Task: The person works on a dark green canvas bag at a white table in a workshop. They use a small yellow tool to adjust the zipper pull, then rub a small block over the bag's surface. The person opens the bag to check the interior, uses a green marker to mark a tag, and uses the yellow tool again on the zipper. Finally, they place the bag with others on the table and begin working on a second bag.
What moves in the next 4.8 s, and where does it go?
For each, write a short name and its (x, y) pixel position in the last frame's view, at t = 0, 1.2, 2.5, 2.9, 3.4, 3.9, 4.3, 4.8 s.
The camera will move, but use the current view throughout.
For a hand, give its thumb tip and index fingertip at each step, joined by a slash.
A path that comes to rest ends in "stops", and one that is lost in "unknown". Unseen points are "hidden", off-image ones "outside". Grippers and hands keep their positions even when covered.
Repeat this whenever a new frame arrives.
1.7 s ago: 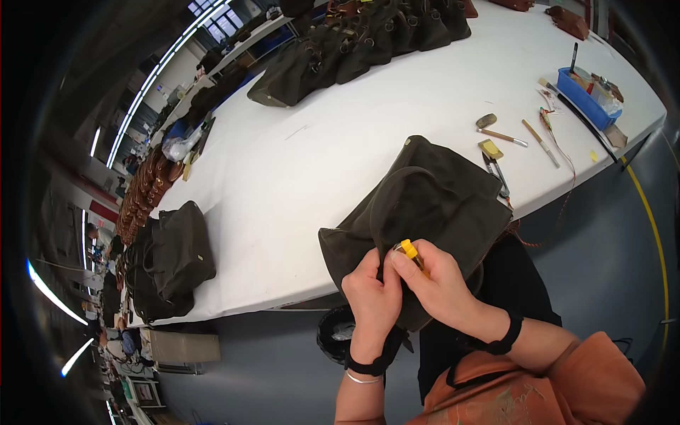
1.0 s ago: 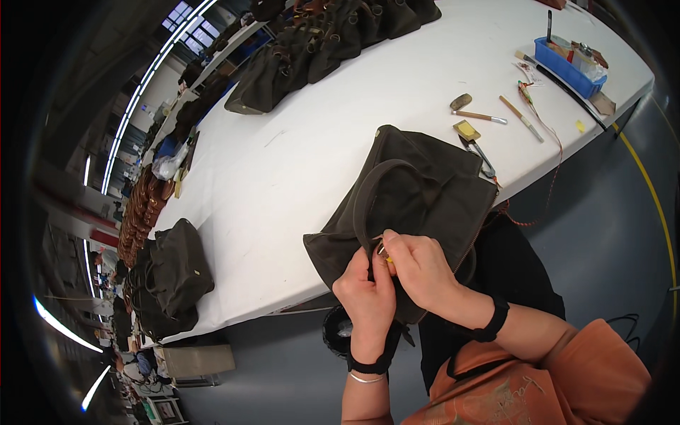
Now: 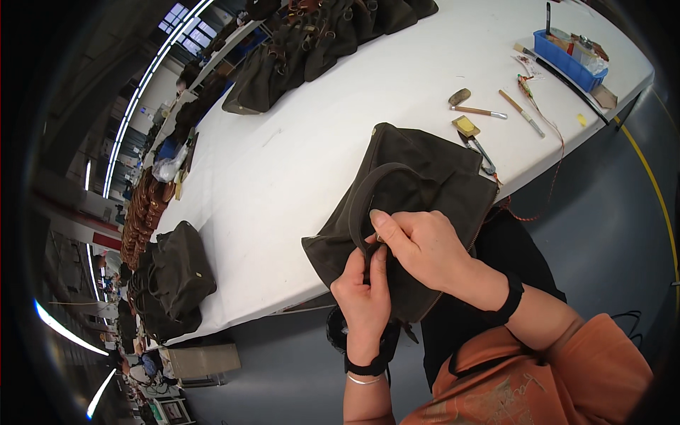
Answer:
dark green canvas bag: (406, 204) (395, 227) (377, 230) (341, 248) (341, 247) (334, 224) (337, 219) (339, 215)
yellow lighter: hidden (515, 112) (525, 127) stops
left hand: (380, 248)/(376, 234) (341, 251)/(345, 243) (316, 243)/(323, 234) (264, 239)/(274, 225) (278, 262)/(273, 241) (310, 281)/(279, 248) (281, 273)/(246, 213) (320, 293)/(284, 249)
right hand: (378, 213)/(394, 249) (519, 118)/(517, 109) (418, 244)/(417, 255) (419, 307)/(432, 319) (361, 230)/(320, 217) (278, 215)/(256, 215) (220, 177)/(261, 156) (232, 152)/(279, 152)

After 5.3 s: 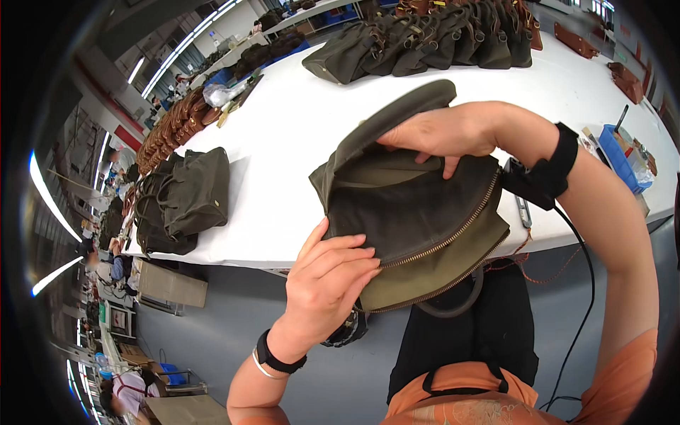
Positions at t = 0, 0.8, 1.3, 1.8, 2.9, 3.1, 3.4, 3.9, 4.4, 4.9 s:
dark green canvas bag: (409, 207) (393, 202) (407, 204) (408, 162) (401, 187) (402, 190) (423, 199) (422, 199) (426, 198) (431, 213)
left hand: (371, 272)/(372, 264) (329, 239)/(326, 220) (364, 263)/(350, 239) (395, 246)/(378, 221) (383, 231)/(410, 247) (390, 230)/(414, 249) (417, 246)/(434, 262) (422, 256)/(444, 277) (441, 238)/(416, 199) (444, 246)/(419, 209)
right hand: (365, 138)/(370, 140) (420, 263)/(408, 248) (445, 279)/(439, 276) (448, 217)/(444, 202) (447, 224)/(428, 200) (437, 201)/(435, 184) (435, 118)/(457, 135) (435, 120)/(456, 141) (437, 135)/(449, 143) (445, 159)/(448, 143)

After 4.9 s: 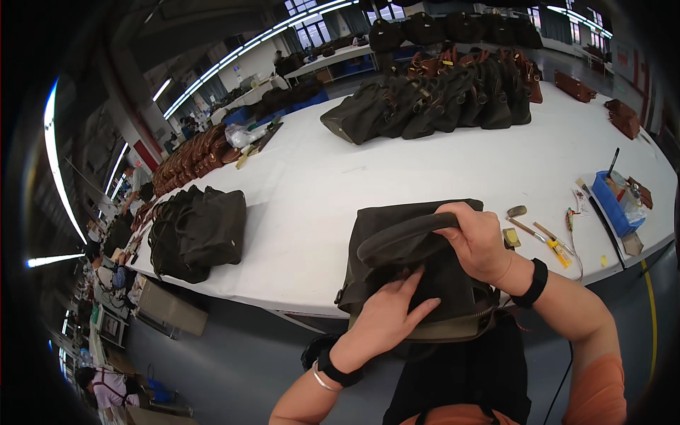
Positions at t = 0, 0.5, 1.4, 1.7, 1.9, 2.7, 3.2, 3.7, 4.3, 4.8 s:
small yellow rectangular block: (511, 238) (511, 238) (511, 238) (511, 238) (511, 238) (511, 238) (508, 231) (407, 268) (393, 276) (397, 279)
left hand: (435, 299)/(415, 266) (385, 275)/(392, 260) (399, 277)/(395, 245) (397, 271)/(396, 249) (397, 278)/(396, 257) (395, 284)/(382, 249) (406, 288)/(392, 248) (404, 294)/(394, 251) stops
right hand: (435, 226)/(439, 212) (441, 220)/(446, 208) (438, 196)/(443, 208) (436, 206)/(441, 219) (435, 218)/(442, 228) (495, 195)/(493, 201) (512, 237)/(520, 229) (418, 266)/(417, 259) (400, 275)/(411, 278) (399, 271)/(412, 277)

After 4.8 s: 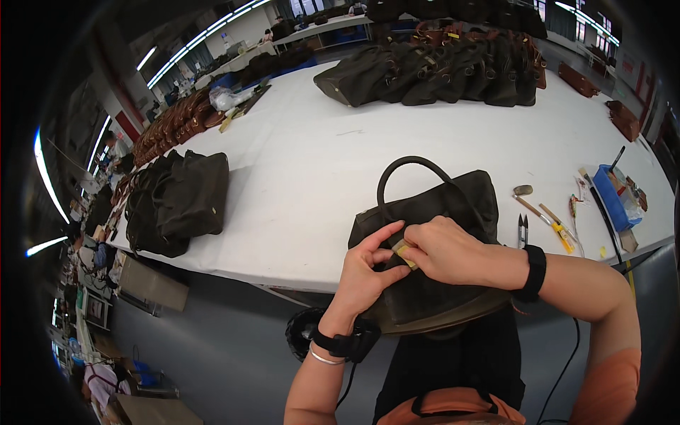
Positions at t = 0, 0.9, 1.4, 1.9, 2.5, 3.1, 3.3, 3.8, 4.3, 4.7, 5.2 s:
dark green canvas bag: (429, 255) (429, 252) (430, 252) (431, 253) (430, 254) (430, 252) (431, 251) (427, 250) (413, 246) (426, 247) (427, 247)
small yellow rectangular block: (405, 253) (403, 254) (397, 245) (417, 245) (408, 251) (434, 254) (432, 260) (542, 205) (546, 223) (553, 220) (553, 220)
left hand: (406, 273)/(399, 227) (409, 272)/(402, 224) (409, 269)/(402, 222) (408, 272)/(402, 223) (409, 273)/(403, 225) (402, 257)/(394, 225) (400, 254)/(393, 225) (386, 246)/(378, 219) (359, 243)/(358, 223) (372, 242)/(352, 227) (434, 245)/(419, 220)
right hand: (406, 245)/(419, 251) (404, 251)/(414, 255) (400, 241)/(408, 245) (417, 241)/(432, 247) (411, 250)/(422, 255) (434, 252)/(447, 255) (433, 262)/(444, 262) (543, 201)/(541, 204) (550, 217)/(555, 207) (470, 231)/(469, 216) (448, 223)/(446, 227)

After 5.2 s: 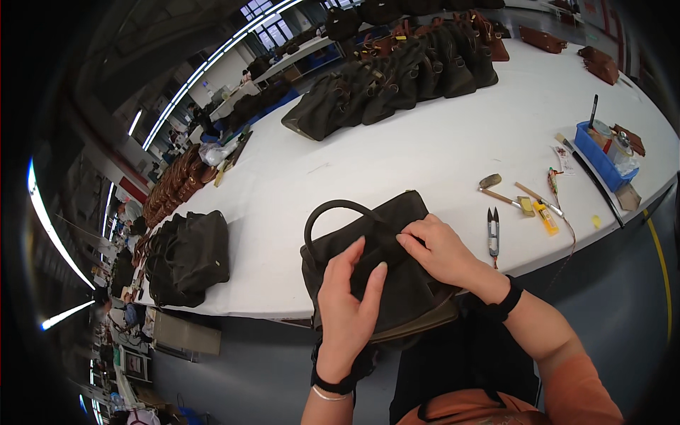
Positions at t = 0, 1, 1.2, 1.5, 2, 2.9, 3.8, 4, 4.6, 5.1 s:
worn gray-brown rubbing block: (490, 182) (495, 187) (494, 190) (446, 185) (400, 227) (443, 211) (476, 215) stops
left hand: (379, 267)/(362, 247) (416, 241)/(385, 201) (416, 242)/(386, 201) (419, 243)/(388, 201) (416, 245)/(390, 201) (407, 244)/(381, 204) (360, 255)/(354, 227) (338, 312)/(323, 285) (338, 288)/(332, 279) (347, 315)/(334, 278)
right hand: (401, 240)/(404, 243) (498, 192)/(494, 184) (501, 195)/(501, 185) (457, 193)/(449, 181) (417, 231)/(405, 225) (452, 222)/(448, 210) (437, 298)/(433, 263) (438, 280)/(435, 248) (420, 248)/(418, 218) (434, 262)/(422, 229)

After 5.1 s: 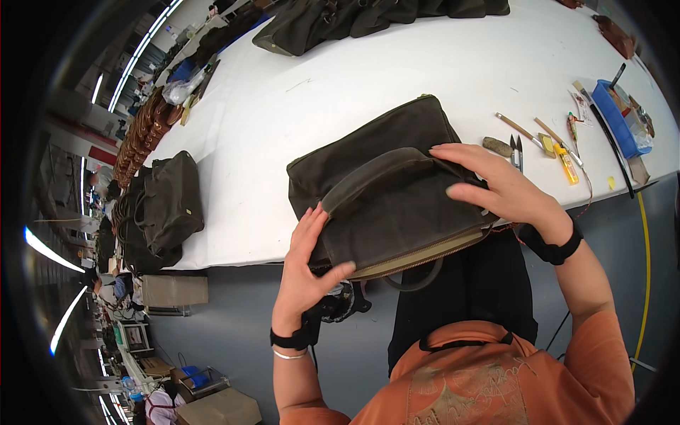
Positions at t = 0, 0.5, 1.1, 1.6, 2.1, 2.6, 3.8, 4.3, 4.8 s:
dark green canvas bag: (385, 191) (383, 191) (386, 195) (376, 191) (386, 197) (383, 206) (377, 181) (374, 179) (381, 181)
left hand: (344, 259)/(326, 216) (326, 237)/(325, 212) (307, 197)/(320, 224) (283, 199)/(288, 235) (264, 184)/(286, 233) (264, 165)/(303, 181) (294, 244)/(308, 216) (300, 265)/(308, 231) (449, 239)/(452, 209)
right hand: (452, 198)/(437, 156) (470, 213)/(444, 154) (443, 132)/(461, 156) (461, 115)/(466, 127) (497, 80)/(474, 96) (480, 95)/(452, 106) (478, 193)/(470, 167) (484, 224)/(470, 212) (481, 241)/(471, 234)

